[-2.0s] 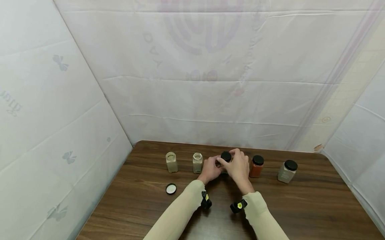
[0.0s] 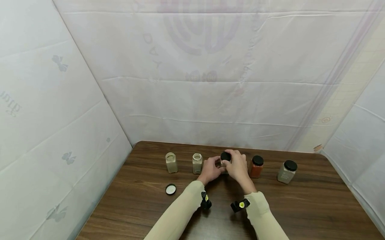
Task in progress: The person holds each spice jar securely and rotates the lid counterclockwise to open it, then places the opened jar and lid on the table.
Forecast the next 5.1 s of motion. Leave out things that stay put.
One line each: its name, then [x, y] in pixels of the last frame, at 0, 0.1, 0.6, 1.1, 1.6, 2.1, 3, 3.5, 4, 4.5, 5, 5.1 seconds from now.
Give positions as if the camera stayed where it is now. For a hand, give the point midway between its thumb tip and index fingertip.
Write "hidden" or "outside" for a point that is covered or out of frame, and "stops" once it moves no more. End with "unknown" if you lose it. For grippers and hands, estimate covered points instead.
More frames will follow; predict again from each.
black screw lid with white lining: [226, 156] [226, 157] [225, 156] [225, 157] [228, 155] [232, 156] [235, 159] [236, 161] [236, 162] [235, 173] [229, 184] [228, 186]
right hand: [219, 156] [219, 156] [219, 155] [219, 155] [222, 155] [223, 156] [230, 160] [230, 161] [232, 164] [232, 175] [225, 186] [223, 187]

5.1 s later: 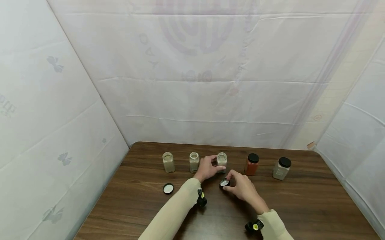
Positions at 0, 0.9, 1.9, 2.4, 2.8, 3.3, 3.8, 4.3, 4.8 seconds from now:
left hand: [218, 162] [218, 162] [218, 162] [218, 161] [218, 157] [218, 151] [229, 152] [243, 161] [245, 161]
right hand: [220, 185] [217, 188] [218, 185] [225, 177] [228, 174] [237, 169] [250, 156] [253, 154] [250, 156]

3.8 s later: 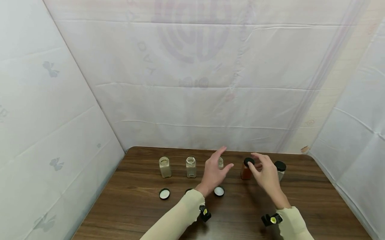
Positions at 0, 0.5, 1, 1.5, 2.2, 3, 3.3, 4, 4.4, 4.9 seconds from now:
left hand: [226, 156] [240, 165] [241, 165] [244, 167] stops

